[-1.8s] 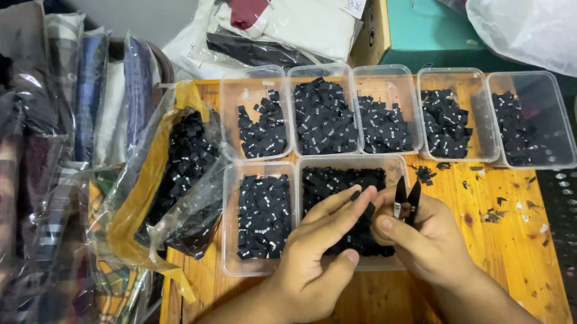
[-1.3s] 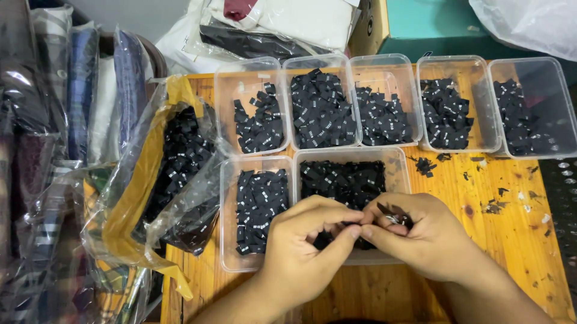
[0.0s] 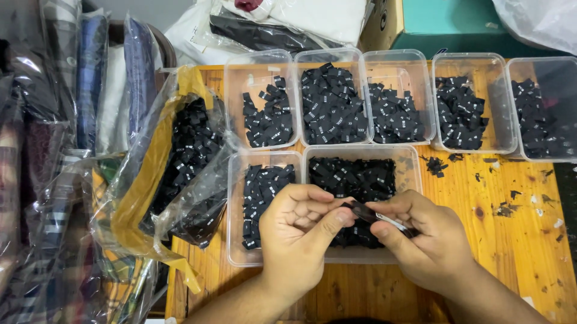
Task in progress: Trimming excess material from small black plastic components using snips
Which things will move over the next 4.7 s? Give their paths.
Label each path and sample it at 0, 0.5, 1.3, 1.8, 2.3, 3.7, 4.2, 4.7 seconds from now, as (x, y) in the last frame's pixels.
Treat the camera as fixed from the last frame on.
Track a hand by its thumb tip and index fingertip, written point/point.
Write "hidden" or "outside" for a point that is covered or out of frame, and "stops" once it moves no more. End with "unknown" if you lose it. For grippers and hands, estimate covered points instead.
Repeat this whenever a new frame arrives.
black thread snips: (382, 219) (383, 222) (387, 218) (385, 220) (398, 196) (336, 178) (394, 202) (384, 212)
small black tag: (347, 205) (349, 208) (352, 208) (353, 209) (325, 186) hidden hidden hidden
small black tag: hidden hidden hidden hidden hidden hidden (352, 210) (339, 211)
left hand: (348, 212)/(331, 200) (351, 214)/(334, 203) (348, 214)/(334, 205) (353, 217)/(338, 206) (314, 199)/(319, 188) (268, 180)/(278, 177) (349, 224)/(347, 212) (335, 216)/(339, 212)
right hand: (376, 226)/(375, 207) (375, 229)/(373, 209) (383, 225)/(378, 209) (377, 228)/(373, 209) (395, 205)/(392, 191) (321, 188)/(324, 180) (354, 221)/(363, 216) (394, 222)/(367, 215)

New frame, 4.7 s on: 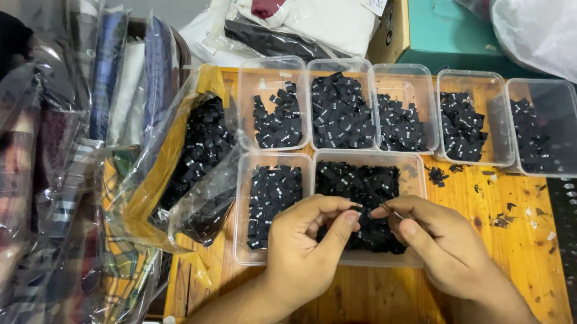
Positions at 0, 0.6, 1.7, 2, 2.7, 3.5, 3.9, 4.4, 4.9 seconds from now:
black thread snips: (395, 213) (377, 227) (379, 233) (379, 232) (377, 229) (373, 227) stops
small black tag: (356, 209) (361, 218) (362, 225) stops
left hand: (352, 214)/(355, 210) (357, 220)/(361, 225) (359, 224)/(360, 228) stops
right hand: (406, 223)/(377, 216) (390, 241)/(367, 238) (381, 245)/(367, 239) (379, 244)/(368, 239) (380, 242)/(363, 232) (380, 240)/(385, 251) stops

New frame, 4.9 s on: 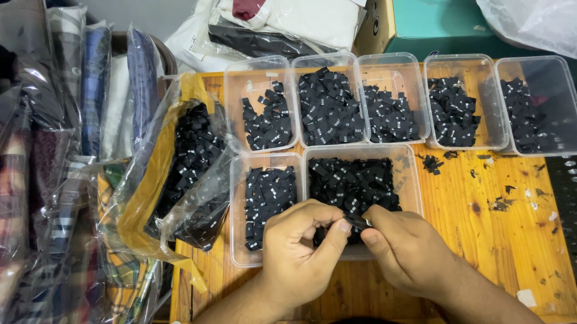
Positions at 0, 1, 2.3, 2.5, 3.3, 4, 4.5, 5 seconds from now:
black thread snips: (362, 222) (369, 214) (416, 200) (416, 203) (392, 209) (362, 222) stops
small black tag: (348, 219) (351, 217) (370, 192) (363, 196) (339, 210) (340, 210) (343, 213) (343, 214)
left hand: (344, 219)/(346, 227) (348, 220)/(350, 225) (357, 245)/(378, 200) (357, 232)/(368, 196) (340, 214)/(344, 206) (337, 215)/(339, 209) stops
right hand: (368, 236)/(378, 242) (376, 227)/(383, 237) (386, 220)/(377, 221) (381, 223)/(385, 228) (406, 215)/(370, 218) (367, 235)/(364, 240) (364, 234)/(353, 230) (363, 235)/(353, 233)

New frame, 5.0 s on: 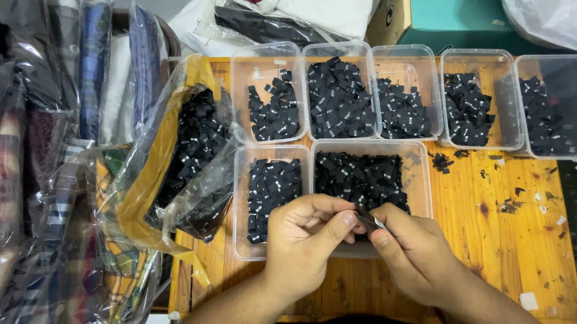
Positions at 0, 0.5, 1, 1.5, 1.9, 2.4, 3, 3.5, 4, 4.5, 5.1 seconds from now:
black thread snips: (373, 221) (372, 221) (371, 222) (370, 222) (379, 217) (456, 178) (354, 202) (316, 193) (377, 177) (396, 193) (388, 202)
small black tag: (356, 212) (355, 213) (355, 213) (354, 211) (358, 209) (286, 186) hidden hidden hidden hidden hidden
left hand: (351, 217)/(354, 210) (350, 217)/(352, 210) (349, 217)/(350, 213) (350, 217)/(351, 215) (352, 216)/(357, 209) (293, 188)/(300, 184) (289, 191)/(291, 166) (286, 182)/(289, 170) (307, 189)/(313, 177) (334, 201)/(340, 197) (337, 202)/(337, 200)
right hand: (376, 234)/(363, 231) (375, 235)/(361, 230) (373, 235)/(360, 230) (373, 235)/(363, 231) (389, 227)/(381, 239) (469, 177)/(431, 179) (342, 224)/(360, 216) (321, 217)/(332, 196) (341, 200)/(376, 193) (364, 200)/(393, 206) (389, 211)/(380, 194)

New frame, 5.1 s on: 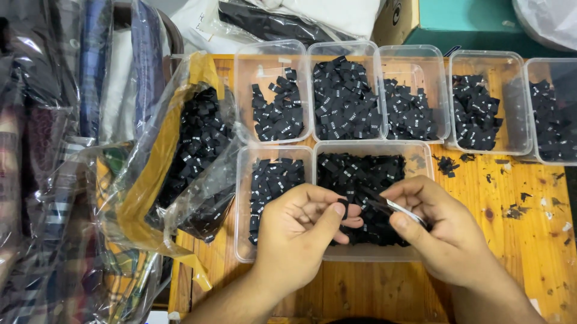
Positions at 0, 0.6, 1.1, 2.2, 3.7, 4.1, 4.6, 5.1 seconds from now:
black thread snips: (393, 207) (380, 215) (380, 219) (380, 225) (384, 228) (391, 216) (393, 208) (408, 214)
small black tag: (343, 206) (343, 203) (345, 210) (348, 218) (350, 219) (348, 212) (345, 204) (375, 196)
left hand: (341, 206)/(341, 204) (339, 207)/(345, 204) (345, 214)/(347, 212) (349, 218)/(352, 226) (351, 222)/(355, 231) (344, 219)/(341, 194) (335, 216)/(347, 209) (361, 255)/(383, 203)
right hand: (395, 216)/(385, 198) (380, 224)/(372, 207) (377, 228)/(377, 214) (378, 234)/(378, 219) (381, 237)/(380, 221) (393, 226)/(391, 215) (407, 215)/(395, 204) (395, 230)/(387, 208)

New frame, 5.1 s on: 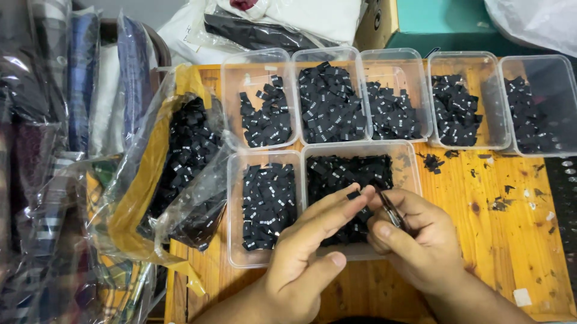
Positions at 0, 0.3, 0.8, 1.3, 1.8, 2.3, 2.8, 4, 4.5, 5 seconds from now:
black thread snips: (391, 211) (400, 212) (386, 190) (338, 184) (324, 187) (356, 181) (387, 202) (376, 209) (386, 212) (381, 217)
small black tag: (353, 194) (336, 196) (311, 199) hidden hidden hidden hidden hidden hidden hidden
left hand: (343, 251)/(361, 200) (350, 244)/(362, 198) (315, 205)/(308, 192) (266, 200)/(257, 178) (258, 204)/(254, 182) (291, 199)/(287, 184) (343, 218)/(343, 205) (339, 217)/(338, 209) (344, 224)/(341, 211) (340, 217)/(344, 210)
right hand: (379, 226)/(371, 206) (378, 219)/(380, 226) (378, 199)/(382, 194) (334, 199)/(328, 196) (324, 202)/(314, 201) (340, 203)/(334, 196) (353, 217)/(374, 217) (350, 221)/(353, 222) (392, 219)/(367, 193) (384, 228)/(372, 207)

